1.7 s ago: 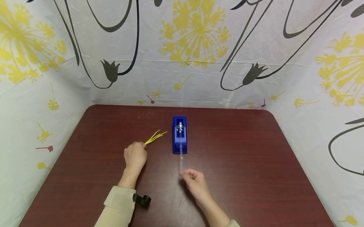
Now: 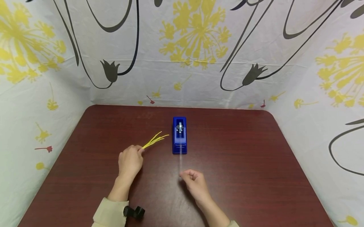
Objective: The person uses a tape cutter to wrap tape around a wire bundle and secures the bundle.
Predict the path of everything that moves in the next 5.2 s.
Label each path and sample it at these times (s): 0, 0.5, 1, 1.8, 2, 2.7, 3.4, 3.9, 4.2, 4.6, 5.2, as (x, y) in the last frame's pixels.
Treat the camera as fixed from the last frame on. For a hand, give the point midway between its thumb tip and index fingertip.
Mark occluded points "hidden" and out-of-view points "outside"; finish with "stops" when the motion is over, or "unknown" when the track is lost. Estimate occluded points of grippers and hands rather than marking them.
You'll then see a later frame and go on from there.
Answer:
yellow wire bundle: (150, 144) (150, 146) (149, 148) (150, 154) (150, 154) (152, 159) (154, 160) (157, 162) (158, 162) (161, 164) (164, 164)
left hand: (145, 150) (145, 152) (144, 153) (145, 157) (145, 158) (147, 162) (150, 164) (153, 166) (154, 166) (158, 167) (161, 168)

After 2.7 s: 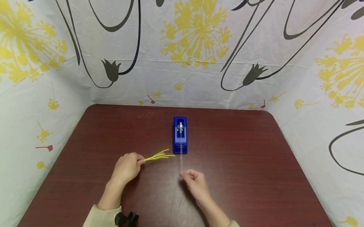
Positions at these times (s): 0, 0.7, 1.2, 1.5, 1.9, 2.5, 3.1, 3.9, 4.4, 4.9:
yellow wire bundle: (152, 158) (155, 160) (158, 162) (159, 162) (162, 164) (165, 164) (169, 165) (174, 167) (178, 167) (181, 168)
left hand: (147, 162) (151, 164) (153, 165) (155, 166) (158, 166) (161, 167) (166, 168) (170, 170) (174, 170) (177, 171)

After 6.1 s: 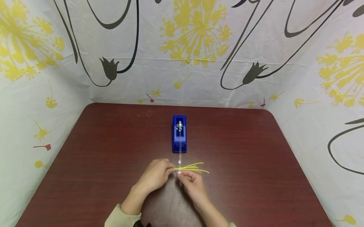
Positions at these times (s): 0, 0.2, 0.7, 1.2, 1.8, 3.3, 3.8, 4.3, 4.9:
right hand: (181, 175) (181, 175) (181, 173) (181, 172) (182, 175) (181, 170) (184, 175) (178, 174) (190, 156)

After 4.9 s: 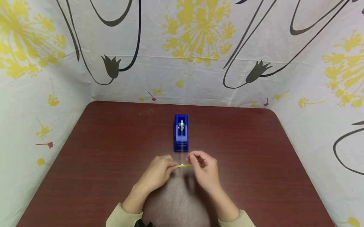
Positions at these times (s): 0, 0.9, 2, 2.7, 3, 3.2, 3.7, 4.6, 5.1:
right hand: (192, 156) (188, 164) stops

